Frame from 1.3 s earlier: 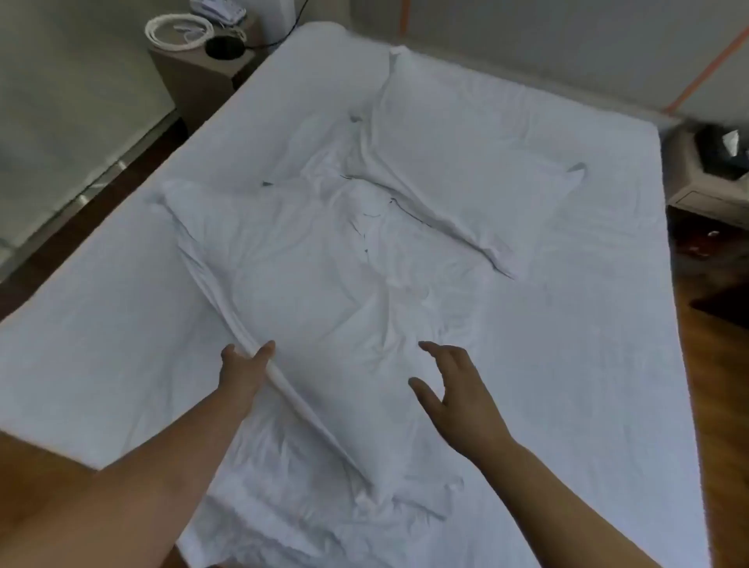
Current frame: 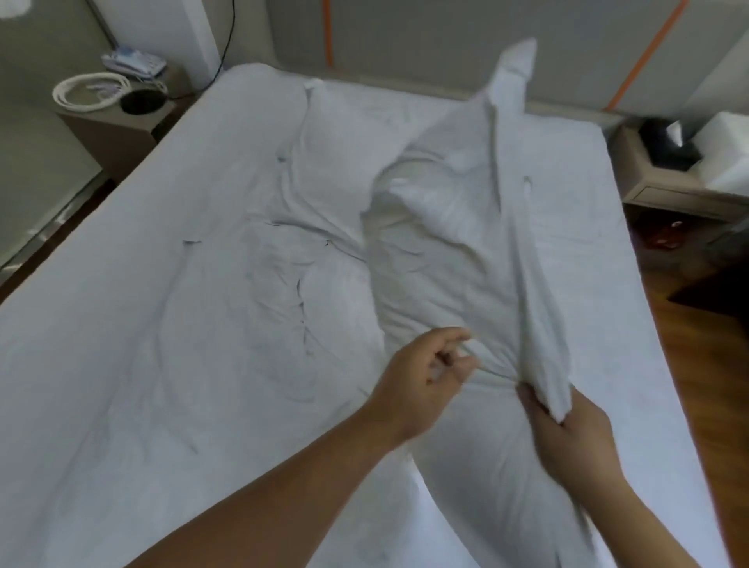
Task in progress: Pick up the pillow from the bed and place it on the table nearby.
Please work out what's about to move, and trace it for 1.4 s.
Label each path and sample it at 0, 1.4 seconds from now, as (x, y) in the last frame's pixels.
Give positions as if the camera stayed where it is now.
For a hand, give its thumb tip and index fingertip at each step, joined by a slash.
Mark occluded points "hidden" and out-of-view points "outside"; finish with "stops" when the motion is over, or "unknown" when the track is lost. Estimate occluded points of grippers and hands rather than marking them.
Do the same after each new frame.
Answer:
white pillow: (474, 328) (531, 364)
white pillow: (345, 170) (390, 199)
left hand: (468, 359)/(469, 340) (425, 259)/(418, 268)
right hand: (526, 388)/(534, 403) (478, 385)/(495, 357)

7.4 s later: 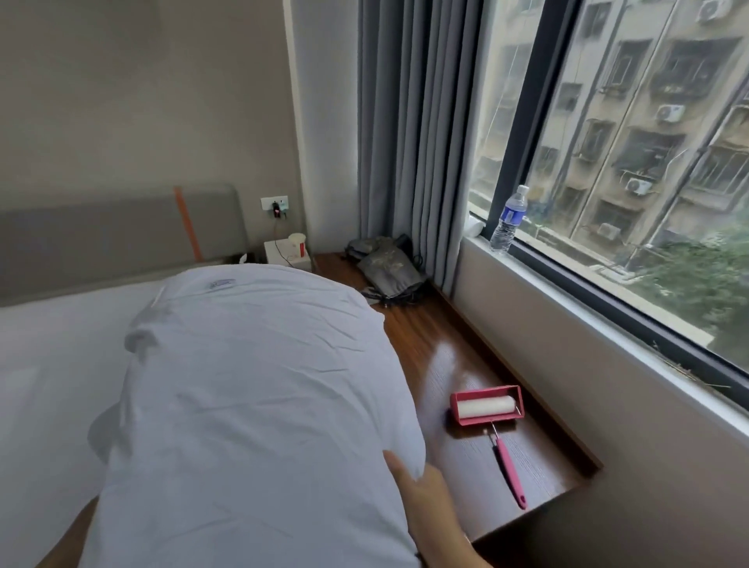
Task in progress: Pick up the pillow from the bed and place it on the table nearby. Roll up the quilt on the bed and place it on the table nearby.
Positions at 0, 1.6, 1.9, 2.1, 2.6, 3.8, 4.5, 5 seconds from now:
white pillow: (258, 427) (419, 308) (422, 318) (416, 315) (395, 316) (395, 316) hidden hidden
right hand: (380, 454)/(383, 459) (461, 307)/(464, 327) (464, 309)/(485, 331) (456, 306)/(487, 311) (409, 309)/(416, 297) outside outside outside

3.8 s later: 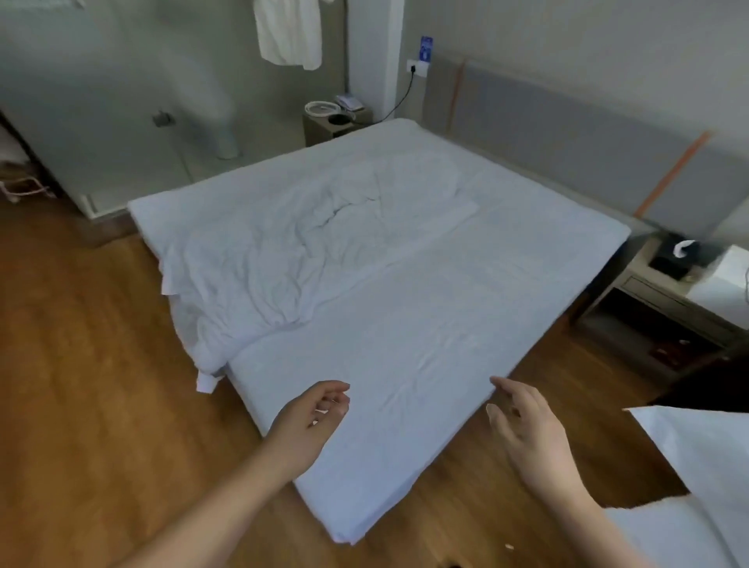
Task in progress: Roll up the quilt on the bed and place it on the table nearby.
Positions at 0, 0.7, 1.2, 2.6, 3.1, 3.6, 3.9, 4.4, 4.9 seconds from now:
white quilt: (316, 240) (316, 240) (316, 240) (305, 250) (291, 232) (261, 227) (279, 247) (279, 241) (266, 171)
left hand: (341, 408)/(350, 392) (78, 372)/(84, 360) (90, 239)/(100, 234) (247, 217)/(240, 208) (236, 217)/(238, 216) (191, 219)/(178, 226) (227, 200)/(222, 205) (248, 214)/(250, 217) (232, 105)/(237, 101)
right hand: (489, 407)/(492, 379) (260, 362)/(259, 343) (239, 252)/(243, 243) (301, 267)/(327, 285) (255, 221)/(268, 224) (203, 213)/(216, 244) (276, 239)/(294, 266) (265, 207)/(270, 220) (240, 103)/(238, 100)

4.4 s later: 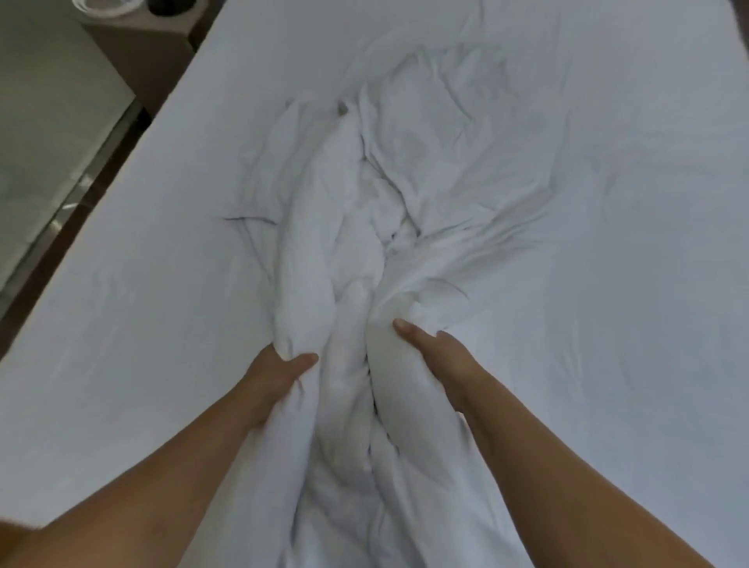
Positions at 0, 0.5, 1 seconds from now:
white quilt: (363, 328) (429, 201) outside
left hand: (322, 349)/(306, 342) outside unknown

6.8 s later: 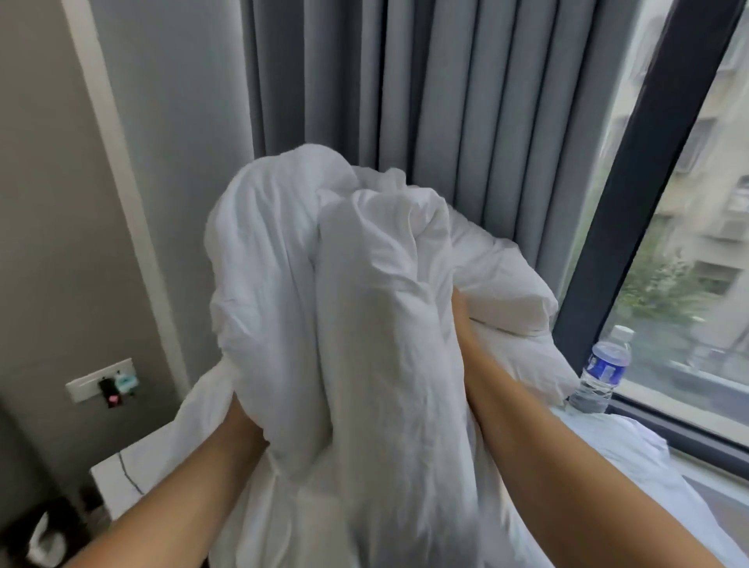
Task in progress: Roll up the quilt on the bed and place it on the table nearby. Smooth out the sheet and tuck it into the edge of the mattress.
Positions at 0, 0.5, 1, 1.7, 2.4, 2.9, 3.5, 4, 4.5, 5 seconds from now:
white quilt: hidden hidden hidden (371, 379) (348, 431) (348, 431) (348, 431) hidden hidden hidden

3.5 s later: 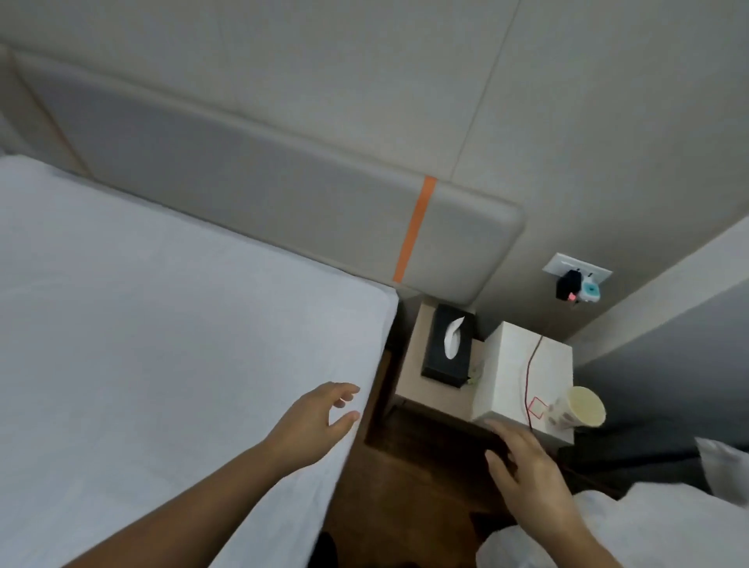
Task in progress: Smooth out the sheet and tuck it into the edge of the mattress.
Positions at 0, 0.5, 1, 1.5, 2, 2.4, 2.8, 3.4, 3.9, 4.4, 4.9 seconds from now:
white bed sheet: (152, 340) (152, 340) (152, 340) (236, 342) (255, 335) (254, 336) (254, 338) (240, 345) (237, 373) (228, 385) (222, 391)
left hand: (356, 411)/(359, 388) (317, 350)/(313, 338) (331, 342)/(320, 343) (352, 382)/(342, 378) (363, 388)/(355, 386) (360, 386)/(357, 388) (357, 382)/(360, 384) (365, 373)/(360, 375) (349, 429)/(336, 425) (330, 455)/(332, 458) (334, 459)/(337, 460)
right hand: (486, 450)/(485, 418) (400, 325)/(387, 310) (371, 305)/(360, 298) (374, 319)/(368, 319) (379, 310)/(377, 313) (386, 310)/(378, 313) (387, 317)/(382, 320) (376, 321)/(376, 324) (361, 373)/(351, 372) (354, 383)/(355, 386) (354, 383)/(359, 388)

